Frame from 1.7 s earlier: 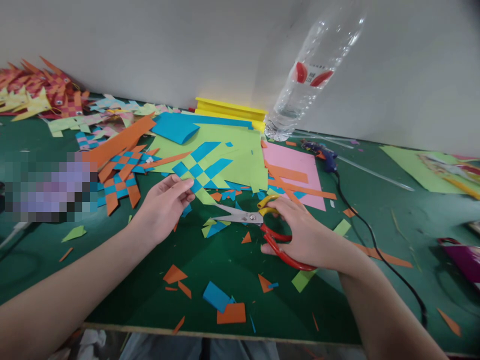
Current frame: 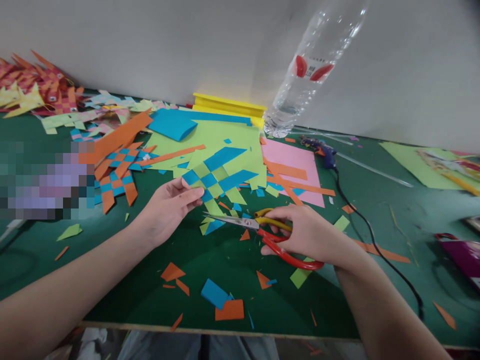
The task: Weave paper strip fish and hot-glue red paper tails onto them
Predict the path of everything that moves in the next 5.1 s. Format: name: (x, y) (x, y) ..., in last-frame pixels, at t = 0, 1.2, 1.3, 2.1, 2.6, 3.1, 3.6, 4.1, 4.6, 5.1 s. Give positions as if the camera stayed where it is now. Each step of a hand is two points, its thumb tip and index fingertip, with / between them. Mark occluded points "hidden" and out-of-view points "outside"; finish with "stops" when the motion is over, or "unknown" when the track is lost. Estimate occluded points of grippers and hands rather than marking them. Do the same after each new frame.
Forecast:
blue and green woven paper fish: (215, 181) (219, 214) (220, 214) (235, 239) (230, 243) (220, 232) (218, 228) (218, 227) (221, 230) (226, 221)
scissors with red and yellow handles: (259, 225) (277, 185) stops
left hand: (204, 188)/(189, 193) (215, 204)/(212, 197) (216, 207)/(214, 199) (231, 230)/(234, 223) (231, 226)/(232, 223) (222, 214)/(222, 209) (218, 209)/(216, 203) (219, 208)/(217, 199) (218, 210)/(220, 206) (192, 174)/(196, 168)
right hand: (261, 251)/(262, 231) (283, 200)/(295, 185) (282, 198)/(292, 184) (244, 226)/(240, 220) (240, 229)/(232, 224) (231, 222)/(225, 215) (225, 214)/(220, 209) (227, 212)/(223, 209) (232, 216)/(226, 214) (238, 206)/(235, 204)

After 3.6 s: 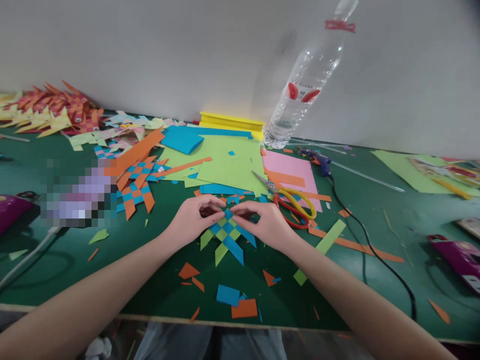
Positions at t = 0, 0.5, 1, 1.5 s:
left hand: (227, 214)/(225, 209) (228, 214)/(226, 206) (228, 215)/(229, 212) (205, 184)/(207, 179)
right hand: (233, 218)/(229, 214) (235, 217)/(231, 214) (240, 220)/(234, 218) (244, 212)/(241, 209)

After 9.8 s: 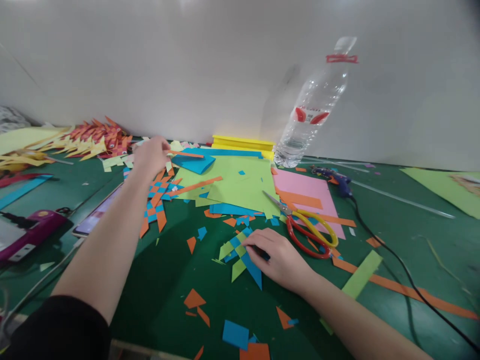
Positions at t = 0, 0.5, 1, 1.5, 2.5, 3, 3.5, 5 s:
left hand: (175, 150)/(174, 149) (248, 228)/(240, 228) (254, 237)/(245, 234) (247, 234)/(250, 234) (247, 241)/(255, 241) (248, 242)/(253, 243) (249, 240)/(251, 241) (250, 245)/(250, 250)
right hand: (249, 247)/(242, 248) (254, 238)/(250, 226) (255, 243)/(248, 241) (252, 239)/(249, 240) (251, 242)/(252, 250) (252, 241)/(252, 251) (263, 234)/(252, 246) (249, 251)/(252, 257)

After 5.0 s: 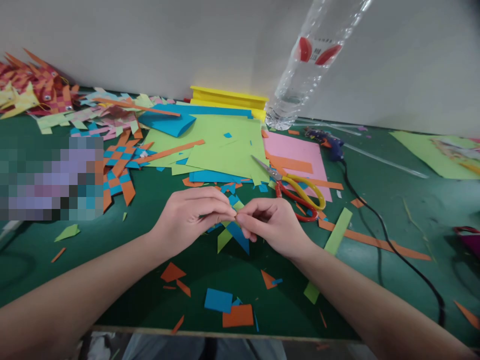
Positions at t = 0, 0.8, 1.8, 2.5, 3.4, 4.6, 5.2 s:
right hand: (234, 220)/(239, 226) (234, 220)/(239, 225) (236, 218)/(236, 221) (236, 211)/(235, 215) (235, 214)/(236, 221) (233, 219)/(236, 224) (235, 213)/(239, 221)

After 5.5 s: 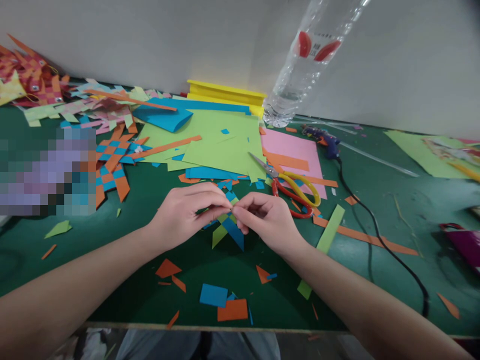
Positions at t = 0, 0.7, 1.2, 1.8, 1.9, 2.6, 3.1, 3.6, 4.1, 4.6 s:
right hand: (230, 211)/(236, 216) (228, 217)/(233, 219) (230, 216)/(234, 218) (230, 216)/(232, 220) (229, 217)/(232, 220) (229, 219)/(233, 221) (229, 217)/(233, 221) (228, 215)/(232, 220) (228, 212)/(233, 219) (243, 209)/(255, 206)

